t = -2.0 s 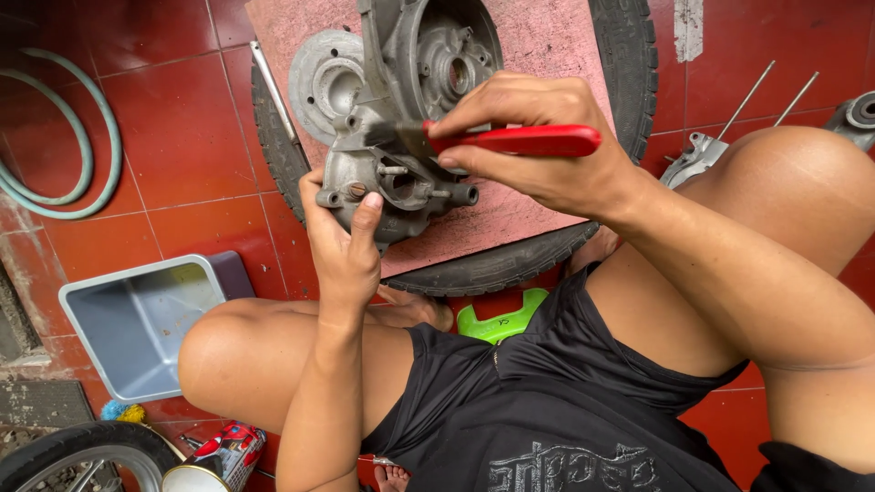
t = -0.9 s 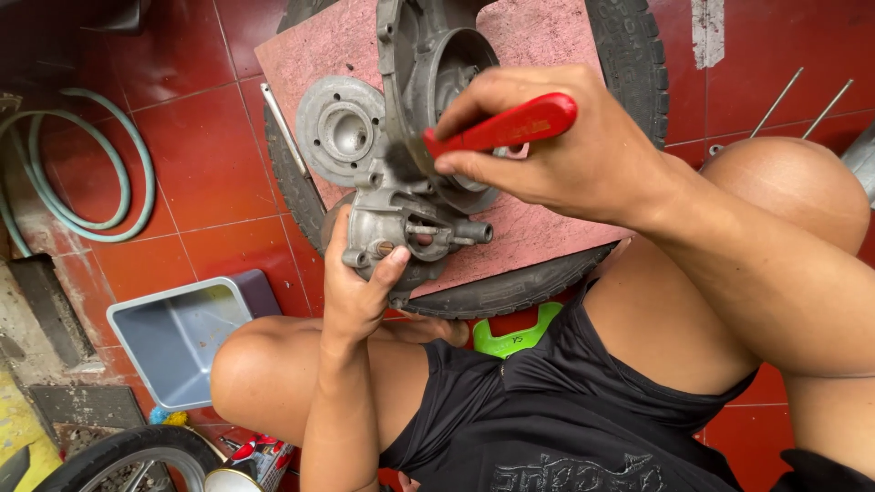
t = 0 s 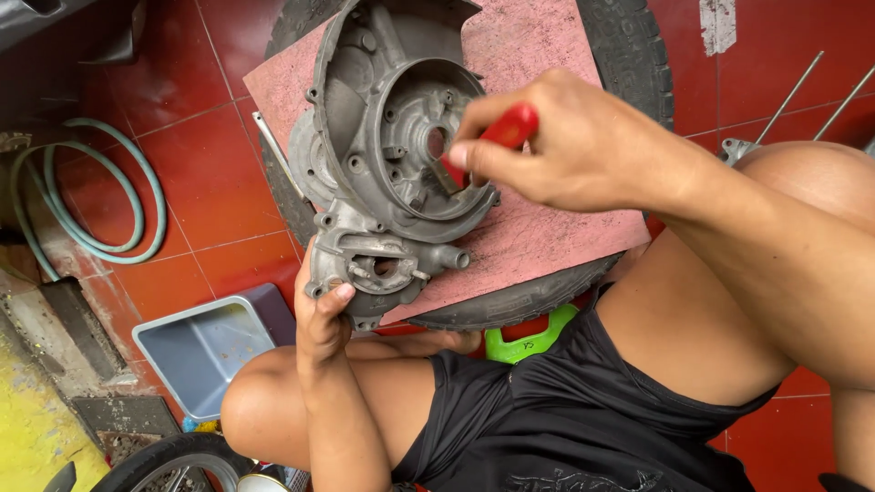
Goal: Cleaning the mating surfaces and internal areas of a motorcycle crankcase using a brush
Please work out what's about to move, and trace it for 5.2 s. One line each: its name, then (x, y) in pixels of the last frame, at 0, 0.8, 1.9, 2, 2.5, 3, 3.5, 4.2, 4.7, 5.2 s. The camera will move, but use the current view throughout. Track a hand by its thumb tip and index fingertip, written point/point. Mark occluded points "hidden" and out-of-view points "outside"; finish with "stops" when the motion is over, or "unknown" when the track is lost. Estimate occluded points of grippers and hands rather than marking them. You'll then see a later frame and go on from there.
grey metal crankcase half: (399, 161) (401, 168) (403, 171) (401, 172) (399, 174) (393, 166) (387, 167) (389, 164) (389, 165) (397, 185)
red-handled brush: (481, 148) (473, 45) (485, 68) (470, 66) (473, 130) (496, 178) (448, 145) (465, 144) (461, 135) (488, 89)
left hand: (342, 292)/(343, 233) (341, 293)/(345, 233) (345, 295)/(352, 238) (346, 294)/(351, 235) (342, 291)/(345, 231) (340, 284)/(335, 223) (336, 284)/(337, 228) (337, 282)/(332, 221) (337, 281)/(333, 221) (367, 294)/(299, 207)
right hand: (464, 165)/(463, 157) (454, 59)/(449, 62) (467, 81)/(465, 63) (455, 84)/(446, 72) (451, 140)/(450, 146) (498, 202)/(494, 189) (440, 184)/(421, 172) (471, 159)/(448, 156) (464, 162)/(446, 159) (460, 109)/(456, 98)

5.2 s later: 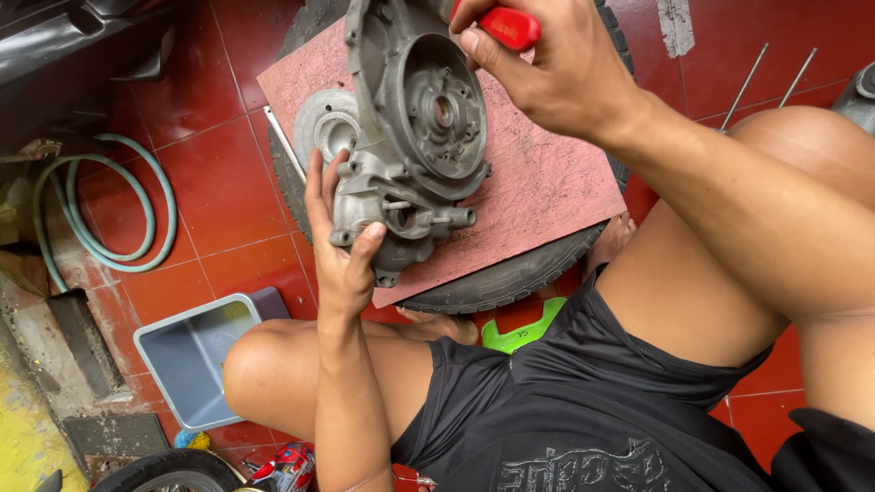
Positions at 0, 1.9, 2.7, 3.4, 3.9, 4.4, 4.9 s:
grey metal crankcase half: (410, 130) (464, 113) (441, 128) (405, 118) (393, 109) stops
red-handled brush: (489, 21) (514, 39) (421, 92) (478, 50) (472, 109) (468, 116) (452, 106)
left hand: (382, 228)/(322, 153) (469, 189)/(424, 178) (471, 204)/(408, 139) (376, 168)/(335, 140) (349, 160)/(331, 156) (355, 158)/(336, 157) (357, 157)/(335, 157)
right hand: (466, 42)/(463, 29) (514, 58)/(477, 39) (450, 140)/(412, 101) (475, 42)/(478, 49) (483, 125)/(462, 111) (477, 129)/(456, 124) (472, 120)/(435, 107)

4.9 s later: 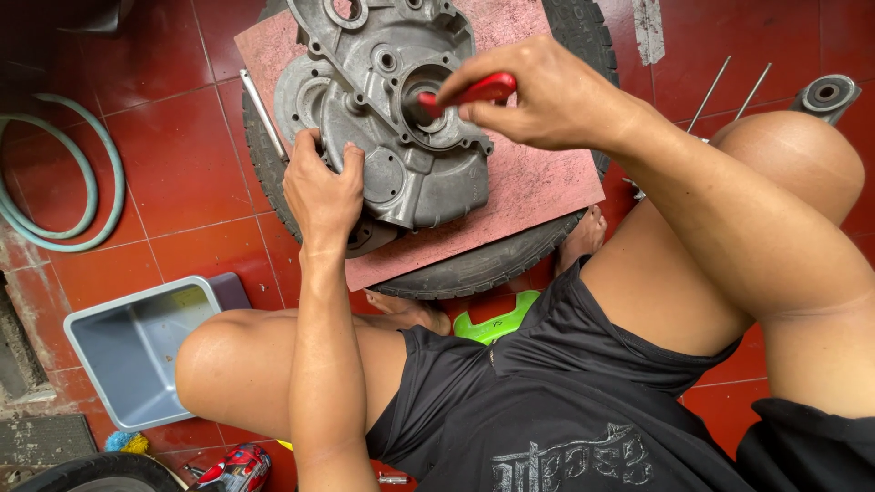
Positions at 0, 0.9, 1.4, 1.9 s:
red-handled brush: (461, 96) (436, 6) outside (424, 10)
right hand: (479, 111)/(443, 95) (438, 27)/(432, 29) (384, 4)/(416, 13) (425, 24)/outside

